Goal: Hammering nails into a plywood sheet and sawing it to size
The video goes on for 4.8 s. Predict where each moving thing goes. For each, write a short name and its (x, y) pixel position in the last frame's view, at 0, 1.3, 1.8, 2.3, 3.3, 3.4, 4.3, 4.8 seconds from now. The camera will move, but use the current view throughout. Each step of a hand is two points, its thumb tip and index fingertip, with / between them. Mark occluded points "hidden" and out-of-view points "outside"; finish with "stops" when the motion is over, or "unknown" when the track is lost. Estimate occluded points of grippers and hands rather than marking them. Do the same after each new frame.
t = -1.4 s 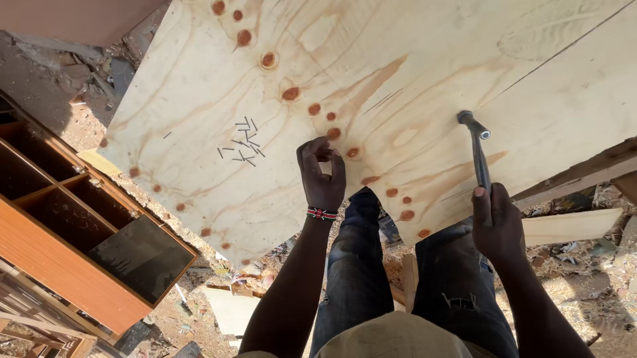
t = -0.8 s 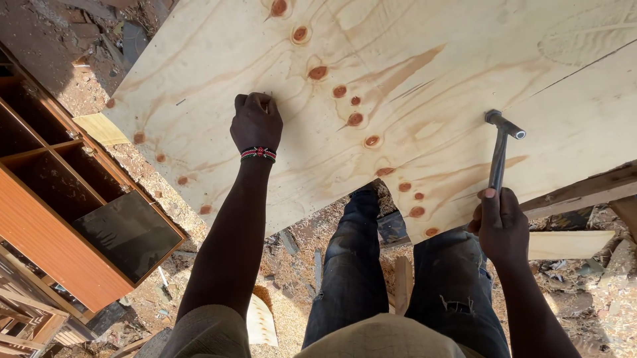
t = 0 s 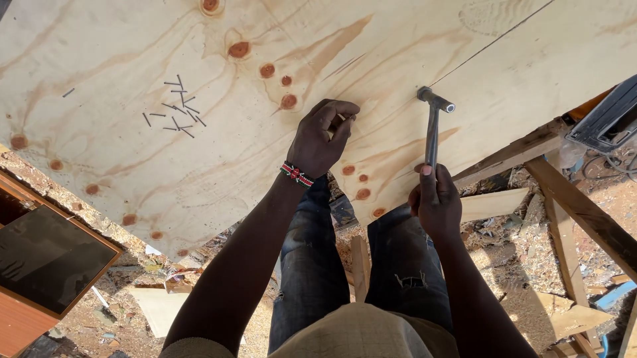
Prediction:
metal hammer with bolt head: (432, 139) (376, 175) (398, 176) (389, 169) (385, 164) (391, 172) (395, 190) (392, 193)
left hand: (344, 117)/(354, 108) (347, 140)/(349, 137) (347, 138)/(352, 137) (346, 140)/(352, 137) (322, 149)/(334, 119) (322, 153)/(333, 121) (197, 125)/(200, 132) (273, 173)/(274, 167)
right hand: (430, 167)/(414, 171) (384, 207)/(378, 217) (403, 218)/(394, 224) (399, 199)/(398, 219) (397, 188)/(400, 201) (399, 204)/(402, 217) (404, 219)/(400, 236) (402, 224)/(394, 238)

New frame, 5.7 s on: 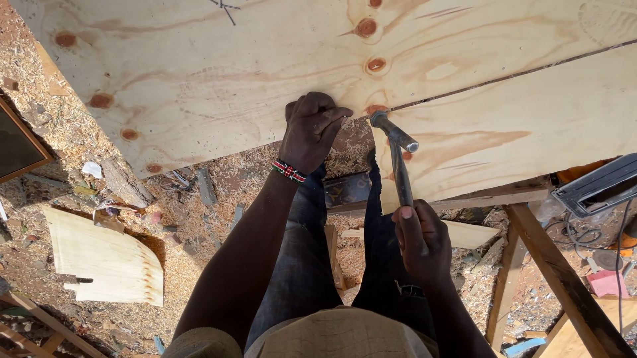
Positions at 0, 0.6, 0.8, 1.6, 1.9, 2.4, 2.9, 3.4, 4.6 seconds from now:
metal hammer with bolt head: (400, 171) (386, 181) (389, 166) (376, 173) (380, 165) (397, 149) (394, 151) (393, 152) (355, 172)
left hand: (343, 117)/(351, 110) (343, 117)/(349, 110) (345, 118)/(348, 112) (325, 134)/(343, 87) (324, 133)/(345, 87) (300, 95)/(297, 59) (225, 18)/(227, 26) (254, 77)/(246, 69) (302, 128)/(308, 119)
right hand: (411, 208)/(392, 221) (396, 207)/(384, 219) (400, 196)/(388, 212) (394, 186)/(395, 206) (399, 181)/(404, 204) (408, 169)/(394, 178) (406, 178)/(403, 197) (402, 178)/(402, 201) (376, 196)/(365, 216)

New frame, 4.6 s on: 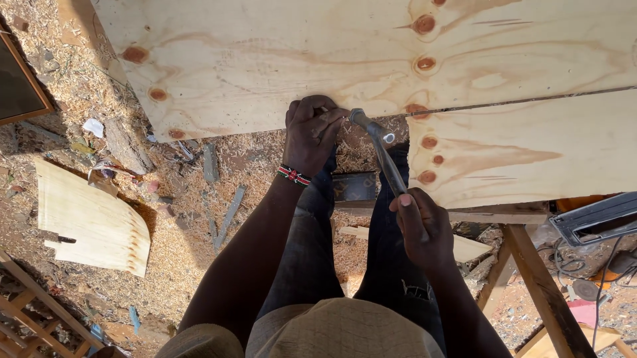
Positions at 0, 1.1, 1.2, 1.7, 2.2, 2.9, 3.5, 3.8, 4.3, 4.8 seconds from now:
metal hammer with bolt head: (388, 167) (378, 180) (375, 157) (394, 176) (378, 162) (384, 156) (386, 158) (380, 159) (327, 169) (276, 170)
left hand: (342, 115)/(348, 107) (333, 125)/(337, 86) (332, 129)/(338, 88) (325, 130)/(337, 87) (319, 128)/(334, 85) outside (222, 59)/(225, 42) (234, 124)/(236, 120) (244, 130)/(245, 127) (245, 131)/(247, 128)
right hand: (407, 193)/(390, 212) (394, 202)/(386, 212) (393, 181)/(388, 204) (405, 196)/(399, 209) (392, 182)/(399, 208) (395, 180)/(406, 199) (395, 182)/(404, 201) (392, 178)/(394, 201) (343, 187)/(343, 205) (302, 188)/(304, 196)

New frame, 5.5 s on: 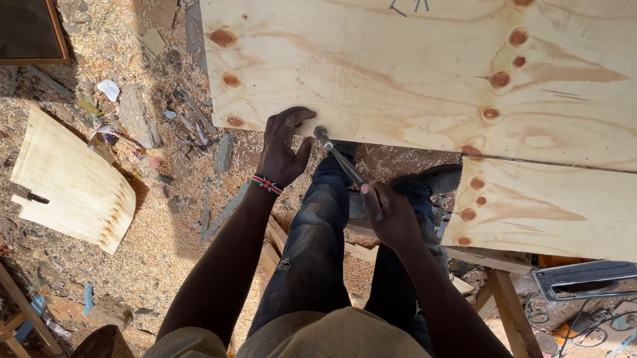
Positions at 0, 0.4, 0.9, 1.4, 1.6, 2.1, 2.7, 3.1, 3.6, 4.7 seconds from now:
metal hammer with bolt head: (348, 168) (358, 158) (334, 192) (342, 161) (336, 169) (378, 224) (422, 262) (508, 265) (599, 231) (626, 248)
small steel nail: hidden hidden hidden hidden hidden hidden (480, 2) (567, 161) (565, 162) hidden
left hand: (314, 137)/(315, 112) (312, 136)/(313, 115) (308, 125)/(307, 109) (303, 139)/(315, 113) (299, 134)/(313, 112) (362, 6)/outside (468, 6)/outside (565, 157)/(566, 162) (563, 158)/(567, 158) (531, 163)/(579, 152)
right hand: (369, 186)/(367, 203) (380, 178)/(372, 193) (359, 206)/(364, 207) (365, 179)/(370, 196) (359, 188)/(368, 205) (394, 250)/(392, 272) (437, 288)/(428, 311) (517, 297)/(481, 305) (604, 273)/(555, 270) (613, 275)/(564, 267)

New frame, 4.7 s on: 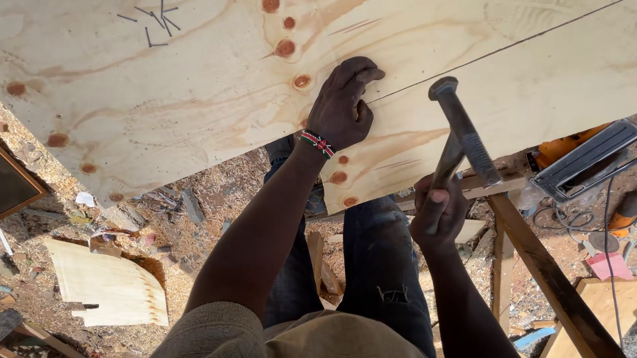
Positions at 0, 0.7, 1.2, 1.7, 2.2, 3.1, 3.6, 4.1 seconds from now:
metal hammer with bolt head: (453, 154) (400, 136) (400, 136) (403, 142) (401, 145) (429, 156) (458, 151) (549, 124)
left hand: (355, 107)/(380, 76) (358, 105)/(383, 69) (189, 49)/(165, 18) (9, 13)/(8, 3) outside outside outside (565, 12)/(570, 18)
right hand: (439, 192)/(419, 198) (412, 165)/(404, 185) (405, 169)/(396, 190) (404, 175)/(391, 196) (402, 181)/(382, 204) (430, 194)/(400, 213) (455, 186)/(420, 201) (538, 161)/(488, 169)

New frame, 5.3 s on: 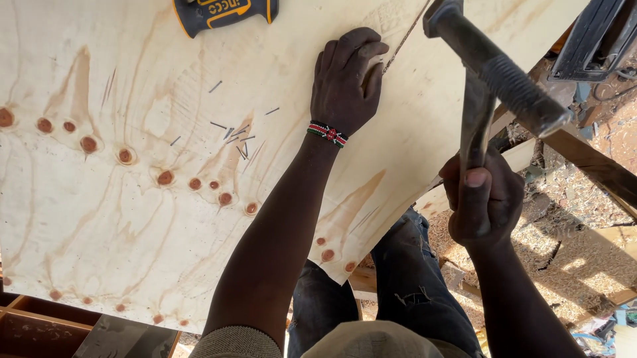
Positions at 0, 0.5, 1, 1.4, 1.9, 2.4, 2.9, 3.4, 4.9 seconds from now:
metal hammer with bolt head: (478, 109) (421, 94) (423, 99) (409, 110) (411, 109) (426, 98) (427, 154) (406, 180) (396, 138)
left hand: (373, 64)/(384, 49) (359, 84)/(376, 35) (350, 83)/(369, 36) (207, 97)/(188, 84) (253, 98)/(250, 93) (339, 103)/(343, 97) (343, 113)/(347, 108) (342, 112)/(348, 109) (315, 128)/(319, 95)
right hand: (476, 169)/(444, 184) (441, 132)/(435, 162) (442, 140)/(433, 161) (427, 141)/(416, 165) (429, 145)/(408, 171) (437, 140)/(406, 167) (439, 196)/(410, 209) (414, 216)/(399, 185) (415, 167)/(415, 187)

